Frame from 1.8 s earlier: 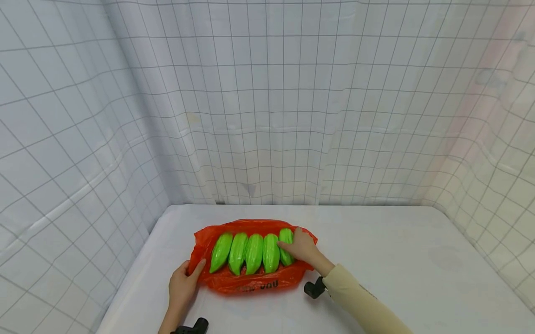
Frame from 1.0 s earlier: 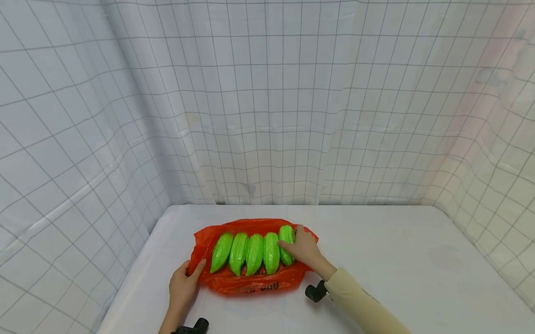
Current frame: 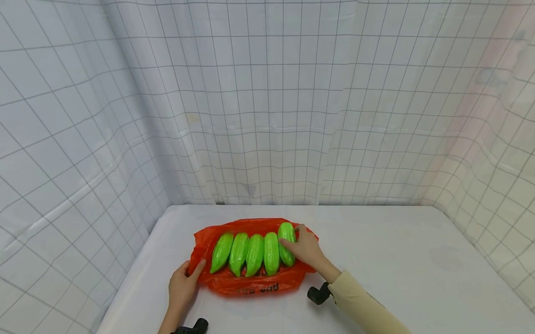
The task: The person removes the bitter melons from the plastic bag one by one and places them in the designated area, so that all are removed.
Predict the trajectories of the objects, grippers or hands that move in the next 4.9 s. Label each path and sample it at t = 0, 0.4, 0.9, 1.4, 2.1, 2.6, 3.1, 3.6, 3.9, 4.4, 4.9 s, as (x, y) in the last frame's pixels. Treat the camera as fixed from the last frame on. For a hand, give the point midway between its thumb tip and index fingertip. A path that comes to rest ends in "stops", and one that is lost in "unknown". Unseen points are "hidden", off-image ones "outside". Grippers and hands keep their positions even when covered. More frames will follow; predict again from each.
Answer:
green bitter melon: (287, 244) (285, 243) (285, 243) (285, 243) (286, 242) (288, 238) (292, 232) (300, 225) (306, 222) (317, 220) (326, 222)
right hand: (279, 235) (278, 234) (278, 234) (278, 233) (278, 232) (280, 228) (286, 221) (293, 215) (300, 213) (311, 211) (318, 212)

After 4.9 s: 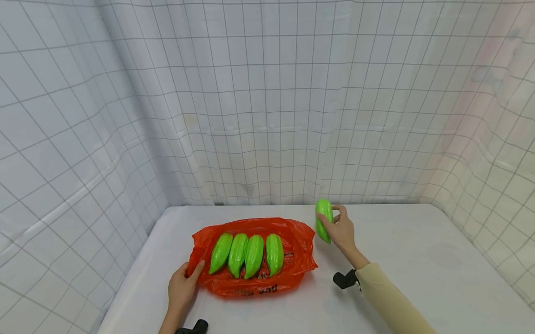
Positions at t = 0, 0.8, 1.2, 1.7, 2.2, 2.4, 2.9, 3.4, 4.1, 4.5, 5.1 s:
green bitter melon: (324, 221) (328, 227) (328, 230) (326, 232) (325, 231) (325, 231) (324, 231) (325, 231) (327, 231) stops
right hand: (317, 211) (320, 218) (320, 222) (318, 224) (318, 224) (318, 223) (317, 224) (317, 225) (319, 226) stops

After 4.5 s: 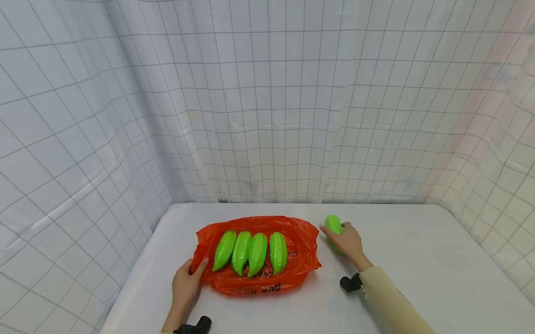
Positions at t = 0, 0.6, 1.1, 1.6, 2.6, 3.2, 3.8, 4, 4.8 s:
right hand: (324, 227) (326, 228) (327, 225) (310, 208) (280, 235) (279, 242) (274, 244) stops

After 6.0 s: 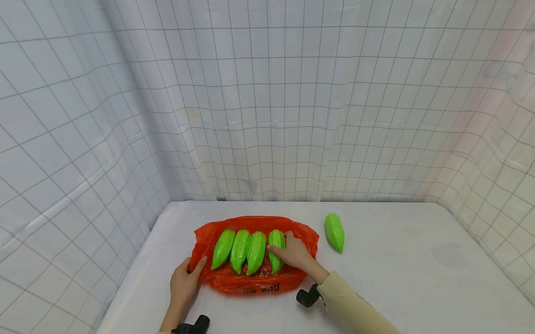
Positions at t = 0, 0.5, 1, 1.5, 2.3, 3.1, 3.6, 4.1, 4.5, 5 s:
green bitter melon: (277, 250) (277, 248) (279, 242) (283, 234) (298, 225) (323, 218) (339, 218) (348, 220) (351, 223) (351, 224)
right hand: (268, 243) (269, 238) (272, 232) (275, 223) (291, 214) (317, 208) (332, 208) (340, 209) (342, 211) (343, 213)

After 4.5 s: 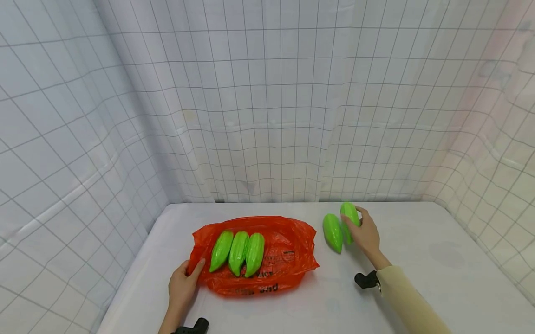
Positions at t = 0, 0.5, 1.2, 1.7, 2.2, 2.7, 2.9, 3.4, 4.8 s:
right hand: (340, 212) (341, 213) (339, 217) (339, 217) (339, 218) (341, 220) (342, 221) (343, 221) (319, 207)

